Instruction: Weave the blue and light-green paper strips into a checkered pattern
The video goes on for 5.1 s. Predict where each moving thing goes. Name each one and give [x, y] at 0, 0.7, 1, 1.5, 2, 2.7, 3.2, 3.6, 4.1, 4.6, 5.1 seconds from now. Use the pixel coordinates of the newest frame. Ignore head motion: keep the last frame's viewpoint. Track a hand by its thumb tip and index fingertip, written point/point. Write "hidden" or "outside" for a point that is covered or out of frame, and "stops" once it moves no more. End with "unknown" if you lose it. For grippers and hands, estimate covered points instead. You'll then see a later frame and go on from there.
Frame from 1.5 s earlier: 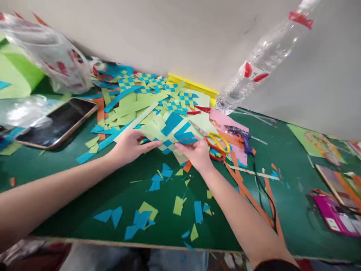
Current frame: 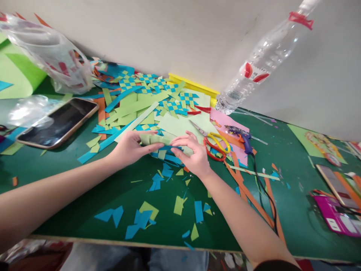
blue and light-green woven paper piece: [163, 147] [163, 144] [162, 145] [165, 142] [167, 141] [167, 140] [168, 140] [167, 141] [163, 146] stops
left hand: [162, 146]/[160, 146] [160, 140]/[158, 141] [161, 141]/[160, 141] [162, 141]/[161, 127] [161, 140]/[158, 143] [161, 145]/[159, 143] unknown
right hand: [172, 149]/[173, 149] [172, 149]/[171, 146] [174, 148]/[169, 147] [178, 144]/[173, 143] [180, 142]/[176, 141] [180, 143]/[176, 144] [181, 142]/[177, 142] [181, 144]/[176, 142] [177, 148]/[170, 145] stops

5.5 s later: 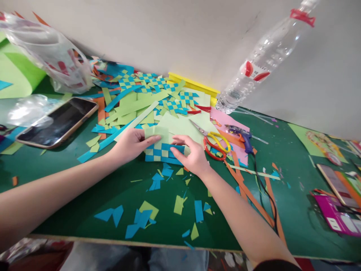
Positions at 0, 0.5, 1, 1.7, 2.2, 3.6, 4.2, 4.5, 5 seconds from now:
blue and light-green woven paper piece: [161, 148] [160, 147] [165, 155] [169, 154] [169, 157] [169, 160] [169, 162] stops
right hand: [173, 149]/[171, 140] [168, 155]/[169, 145] [171, 149]/[174, 150] [183, 136]/[180, 140] [181, 136]/[181, 136] [178, 139]/[192, 149] [175, 141]/[190, 152] [174, 144]/[178, 150] [172, 146]/[173, 147]

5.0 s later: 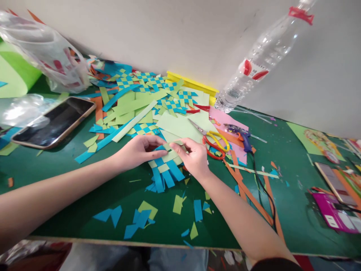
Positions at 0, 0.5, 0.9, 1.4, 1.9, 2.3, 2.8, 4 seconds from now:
blue and light-green woven paper piece: [166, 163] [167, 163] [165, 138] [161, 142] [159, 141] [159, 142] [157, 139] [162, 130]
left hand: [168, 153]/[167, 150] [168, 154]/[164, 151] [157, 133]/[152, 130] [161, 143]/[157, 144] [160, 141]/[159, 139] [160, 140]/[159, 136] [159, 135]/[157, 132] [164, 145]/[162, 145]

